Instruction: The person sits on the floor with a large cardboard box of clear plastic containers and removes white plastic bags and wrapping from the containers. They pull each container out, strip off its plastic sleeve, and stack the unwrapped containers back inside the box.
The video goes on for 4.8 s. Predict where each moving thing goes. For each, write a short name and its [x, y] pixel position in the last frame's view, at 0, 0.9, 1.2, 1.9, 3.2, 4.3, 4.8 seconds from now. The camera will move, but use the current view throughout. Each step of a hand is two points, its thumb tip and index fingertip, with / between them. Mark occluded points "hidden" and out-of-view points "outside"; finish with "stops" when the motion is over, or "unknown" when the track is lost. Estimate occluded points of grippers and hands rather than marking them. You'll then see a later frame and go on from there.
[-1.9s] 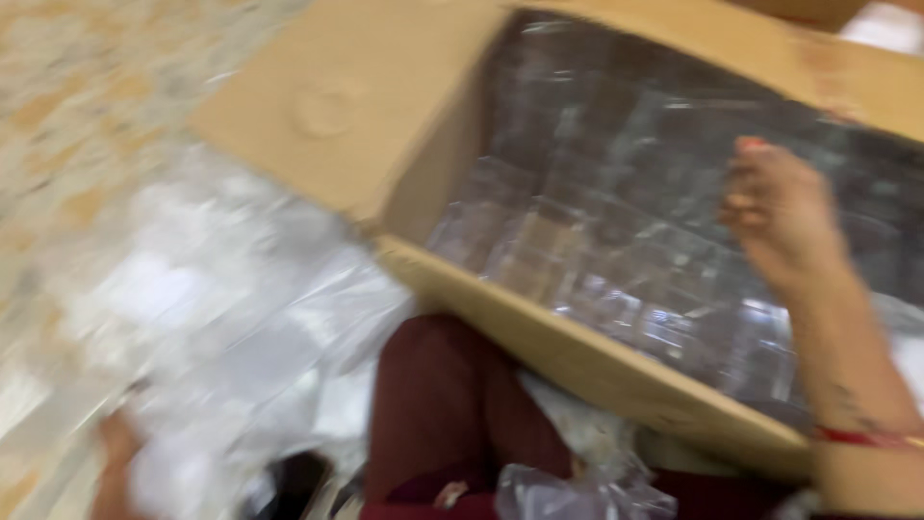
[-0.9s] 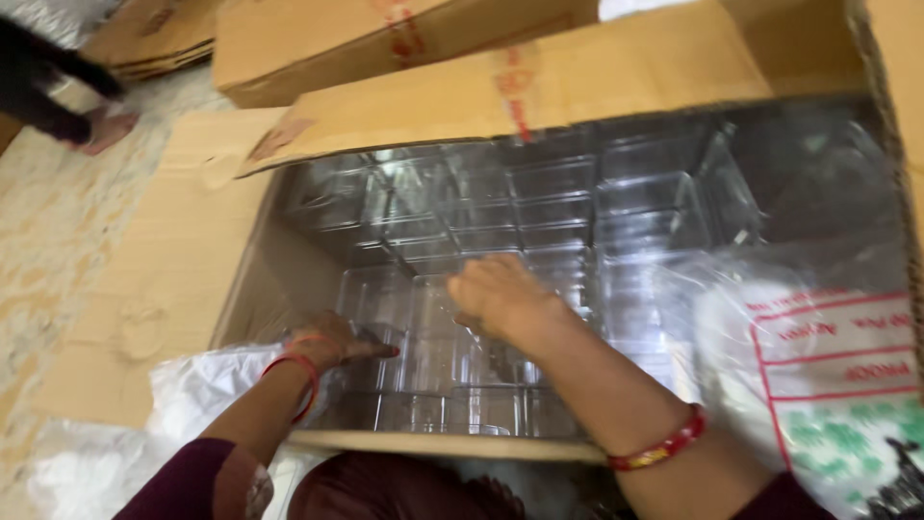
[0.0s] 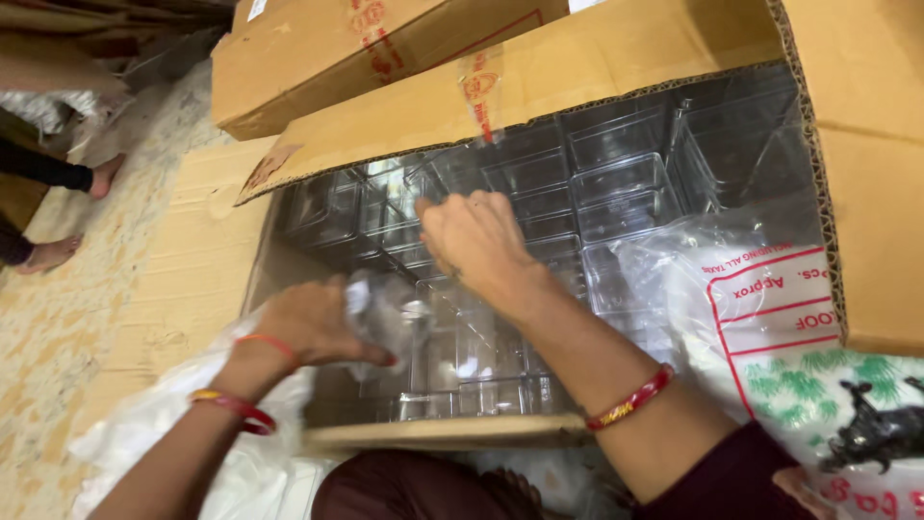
bundle of white plastic bags: [217, 397] [351, 358] [363, 352] [378, 352] [365, 376] [408, 368] [455, 299]
left hand: [386, 365]/[332, 298] [495, 376]/[475, 282] [500, 368]/[484, 286] [517, 375]/[493, 276] [404, 283]/[367, 304] [486, 344]/[473, 251] [387, 237]/[401, 188]
right hand: [427, 237]/[436, 231] [454, 251]/[469, 242] [558, 319]/[552, 297] [527, 214]/[539, 202] [498, 227]/[486, 191] [526, 214]/[512, 201] [461, 218]/[466, 212]

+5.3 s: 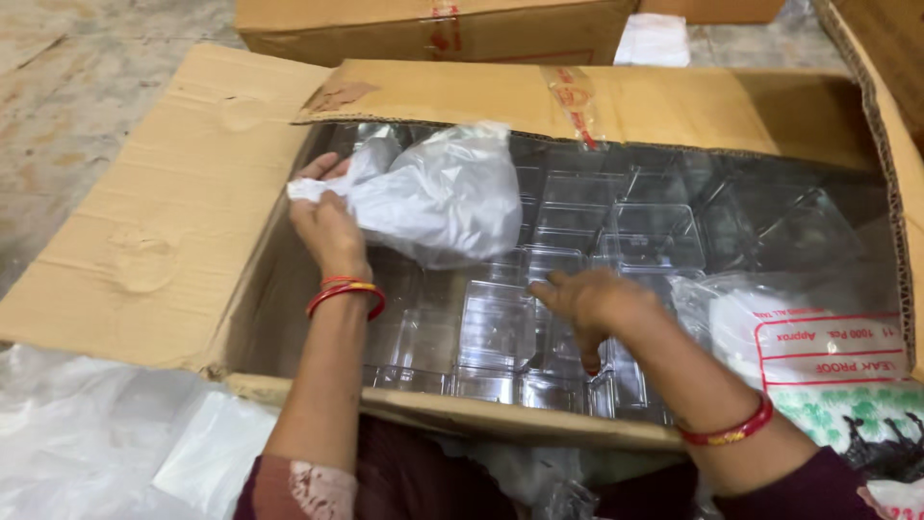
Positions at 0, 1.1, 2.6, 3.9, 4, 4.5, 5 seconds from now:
bundle of white plastic bags: [430, 195] [409, 284] [505, 494] [380, 370] [379, 360] [396, 388] [379, 383]
clear plastic container: [498, 326] [498, 326] [498, 326] [484, 303] [483, 301] [498, 260] [568, 319]
left hand: [335, 189]/[331, 155] [456, 208]/[451, 212] [558, 500]/[557, 447] [431, 276]/[431, 277] [431, 278]/[426, 268] [436, 230]/[455, 257] [518, 252]/[510, 271]
right hand: [598, 369]/[535, 282] [492, 223]/[506, 220] [649, 472]/[640, 485] [550, 279]/[536, 241] [533, 277]/[516, 258] [555, 230]/[556, 223] [621, 188]/[605, 200]

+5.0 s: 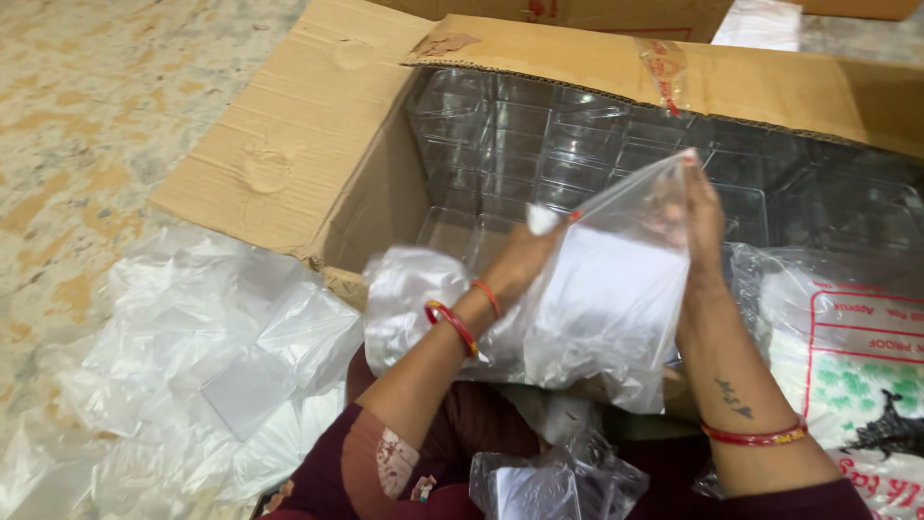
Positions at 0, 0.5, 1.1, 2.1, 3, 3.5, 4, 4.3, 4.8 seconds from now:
bundle of white plastic bags: [433, 311] [283, 309] [148, 387] [496, 312] [490, 314] [456, 323] [470, 328] [456, 329] [481, 315]
clear plastic container: [614, 286] [224, 135] hidden hidden hidden hidden hidden hidden hidden
left hand: [578, 213]/[566, 233] [183, 199]/[192, 169] [229, 260]/[194, 298] [530, 212]/[526, 214] [502, 184]/[504, 200] [492, 246]/[475, 256] [529, 229]/[513, 256] [517, 257]/[500, 276] [514, 195]/[537, 216]
right hand: [691, 165]/[672, 175] [574, 204]/[577, 201] [560, 243]/[558, 236] [557, 220]/[551, 225] [603, 198]/[591, 206] [592, 188]/[544, 198] [614, 180]/[585, 200] [565, 208]/[553, 202] [609, 188]/[609, 187]

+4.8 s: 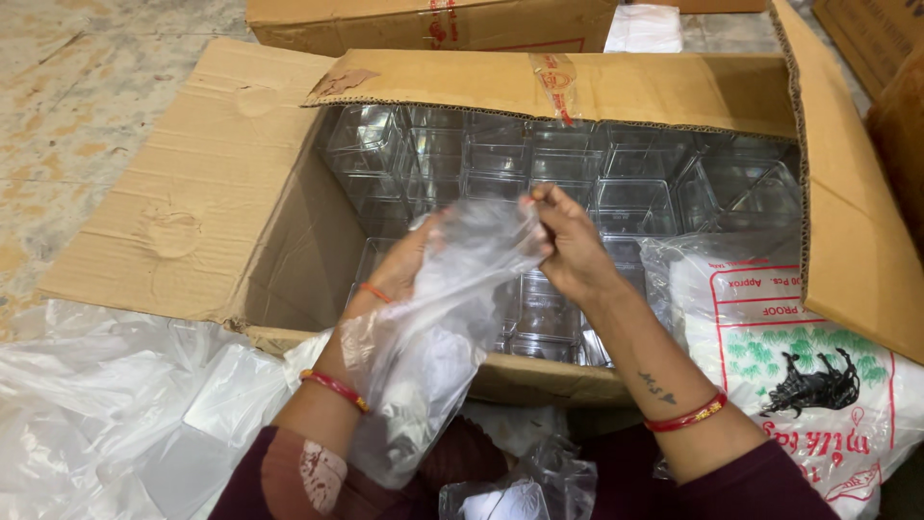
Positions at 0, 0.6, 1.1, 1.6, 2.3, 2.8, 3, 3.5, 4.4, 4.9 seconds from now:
bundle of white plastic bags: [433, 339] [438, 334] [435, 358] [380, 397] [322, 431] [290, 519] outside [337, 516] outside outside
clear plastic container: hidden hidden [494, 282] [422, 263] [409, 298] [381, 387] [379, 423] [447, 466] hidden hidden
left hand: [447, 215]/[472, 232] [449, 251]/[438, 249] [462, 258]/[466, 266] [338, 219]/[354, 229] [343, 281]/[373, 283] [296, 294]/[313, 340] [286, 308]/[314, 356] [342, 358]/[365, 394] outside outside
right hand: [533, 196]/[533, 195] [538, 261]/[526, 243] [530, 265]/[526, 252] [479, 214]/[474, 225] [467, 253]/[468, 244] [438, 341]/[447, 332] [444, 389]/[447, 374] [505, 377]/[502, 378] [560, 307]/[568, 297] [551, 318]/[562, 316]

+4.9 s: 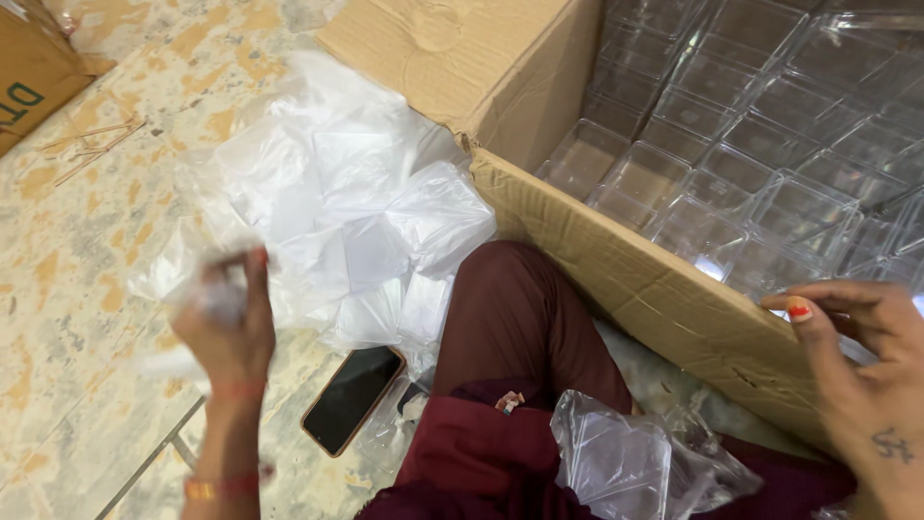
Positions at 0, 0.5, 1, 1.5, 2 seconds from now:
bundle of white plastic bags: [202, 325] [330, 390] [311, 395] [305, 403] [301, 391]
left hand: [268, 259]/[254, 257] [373, 405]/[335, 363] [353, 422]/[319, 376] [354, 425]/[317, 386] [358, 379]/[329, 353]
right hand: [797, 300]/[808, 304] [780, 303]/[789, 294] [758, 310]/[764, 296] [771, 311]/[776, 297] [797, 315]/[788, 317]

